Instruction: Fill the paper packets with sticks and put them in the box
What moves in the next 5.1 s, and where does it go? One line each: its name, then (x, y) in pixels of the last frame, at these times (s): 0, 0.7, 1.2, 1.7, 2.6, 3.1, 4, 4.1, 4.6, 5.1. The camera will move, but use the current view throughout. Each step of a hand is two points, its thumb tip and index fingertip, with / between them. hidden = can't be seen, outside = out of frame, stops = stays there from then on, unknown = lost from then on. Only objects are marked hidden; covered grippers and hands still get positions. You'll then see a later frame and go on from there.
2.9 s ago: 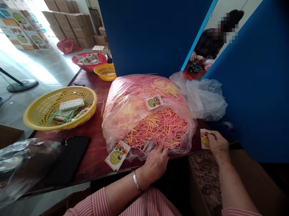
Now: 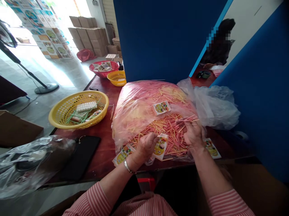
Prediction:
colorful printed paper packet: (159, 146) (166, 149) (165, 147) (166, 141) (169, 139) (169, 139) (167, 135) (168, 134) (168, 135) (166, 137)
bunch of pink and yellow sticks: (187, 121) (181, 124) (175, 128) (172, 126) (175, 125) (178, 124) (169, 126) (168, 126) (171, 126) (182, 128)
left hand: (156, 138)/(157, 141) (165, 140)/(164, 142) (164, 139)/(163, 140) (165, 134)/(164, 135) (168, 133)/(167, 134) (167, 133)/(168, 134) (168, 128)/(168, 130) (168, 127)/(167, 129) (167, 132)/(166, 134) (165, 135)/(165, 138)
right hand: (185, 120)/(183, 119) (178, 124)/(178, 122) (174, 128)/(172, 127) (171, 131)/(171, 130) (177, 125)/(173, 125) (178, 124)/(177, 125) (170, 128)/(166, 123) (170, 127)/(167, 124) (176, 124)/(172, 122) (188, 118)/(185, 117)

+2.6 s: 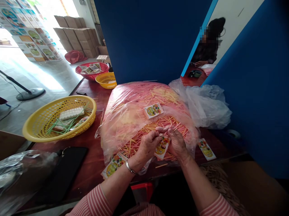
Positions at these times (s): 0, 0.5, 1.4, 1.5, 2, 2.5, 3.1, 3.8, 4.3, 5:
colorful printed paper packet: (161, 146) (162, 147) (159, 142) (159, 141) (160, 142) (159, 144) (164, 155) (159, 152) (149, 145) (142, 154)
bunch of pink and yellow sticks: (168, 130) (170, 129) (161, 132) (161, 131) (163, 132) (175, 133) (170, 136) (160, 142) hidden hidden
left hand: (161, 138)/(161, 139) (160, 138)/(161, 140) (160, 133)/(160, 135) (160, 132)/(160, 135) (160, 137)/(159, 140) (158, 141)/(158, 145) (162, 149)/(164, 152) (158, 144)/(159, 147) (151, 141)/(152, 142) (141, 152)/(140, 153)
right hand: (169, 130)/(166, 130) (171, 129)/(169, 130) (162, 134)/(158, 128) (163, 132)/(159, 129) (168, 129)/(165, 127) (180, 123)/(177, 121) (178, 123)/(174, 122) (159, 142)/(157, 140) (163, 144)/(160, 143) (158, 152)/(157, 155)

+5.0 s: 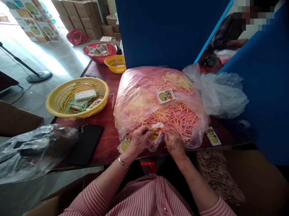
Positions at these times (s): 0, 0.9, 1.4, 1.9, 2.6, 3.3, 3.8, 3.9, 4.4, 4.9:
colorful printed paper packet: (155, 133) (162, 138) (168, 134) (192, 135) (216, 135) stops
colorful printed paper packet: (126, 143) (126, 143) (126, 143) (126, 143) (132, 145) (132, 145) (134, 140) (135, 139) (157, 139) (170, 139)
bunch of pink and yellow sticks: hidden hidden hidden hidden hidden (184, 125) (189, 121) (190, 123) (192, 118) (196, 114)
left hand: (154, 132)/(152, 133) (161, 136)/(162, 134) (164, 135)/(162, 134) (156, 135)/(156, 135) (132, 142)/(129, 139) (128, 139)/(129, 139) (132, 134)/(130, 131) (136, 133)/(133, 132) (157, 132)/(153, 134) (167, 132)/(167, 134)
right hand: (168, 135)/(166, 137) (168, 133)/(162, 118) (171, 135)/(173, 121) unknown

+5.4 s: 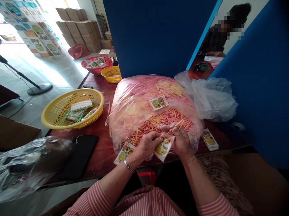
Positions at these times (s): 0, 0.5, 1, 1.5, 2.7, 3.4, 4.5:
colorful printed paper packet: (164, 146) (164, 140) (155, 134) (153, 147) hidden (210, 143) (210, 143)
bunch of pink and yellow sticks: (176, 126) (168, 128) hidden hidden hidden hidden hidden
left hand: (164, 140)/(161, 141) (164, 134)/(162, 135) (154, 130)/(154, 131) (151, 141)/(151, 142) (125, 149)/(124, 148) (126, 153)/(123, 150) (118, 154)/(120, 154)
right hand: (173, 128)/(171, 128) (172, 125)/(166, 121) (165, 143)/(162, 144) (172, 134)/(174, 132) unknown

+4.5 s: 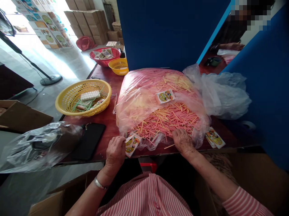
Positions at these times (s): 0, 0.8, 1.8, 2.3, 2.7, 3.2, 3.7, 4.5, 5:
colorful printed paper packet: (131, 145) (133, 144) (166, 143) (164, 143) (163, 143) (164, 142) (149, 131) (160, 142) (165, 141)
bunch of pink and yellow sticks: hidden (174, 131) (179, 122) (178, 123) (173, 127) (165, 131) hidden hidden hidden
few pink and yellow sticks: hidden hidden hidden hidden hidden hidden hidden (178, 129) (167, 133)
left hand: (124, 141)/(126, 141) (128, 139)/(131, 139) (165, 138)/(164, 141) (164, 138)/(163, 142) (164, 137)/(162, 141) (165, 135)/(164, 136) (148, 127)/(148, 128) (158, 139)/(159, 140) (164, 139)/(163, 139)
right hand: (176, 134)/(174, 136) (170, 133)/(169, 136) (180, 121)/(178, 121) (179, 123)/(177, 123) (173, 128)/(171, 128) (175, 128)/(164, 122) (172, 140)/(169, 142) (180, 127)/(186, 122) (169, 137)/(168, 127)

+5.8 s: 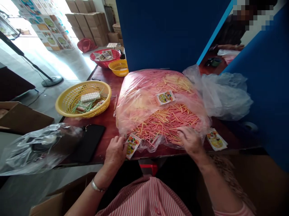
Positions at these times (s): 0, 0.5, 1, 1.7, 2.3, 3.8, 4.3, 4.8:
colorful printed paper packet: (131, 146) (132, 145) (131, 145) (138, 138) (158, 141) hidden (215, 140) (215, 140)
bunch of pink and yellow sticks: hidden hidden hidden (170, 125) (183, 120) hidden hidden hidden
left hand: (126, 142)/(126, 142) (129, 143)/(128, 141) (126, 140)/(128, 142) (136, 134)/(137, 136) (155, 137)/(156, 139) (151, 136)/(149, 132) (131, 143)/(130, 140) (128, 139)/(131, 138)
right hand: (182, 132)/(178, 129) (166, 129)/(163, 129) (165, 128)/(163, 129) (167, 127)/(165, 128) (180, 121)/(179, 121) unknown

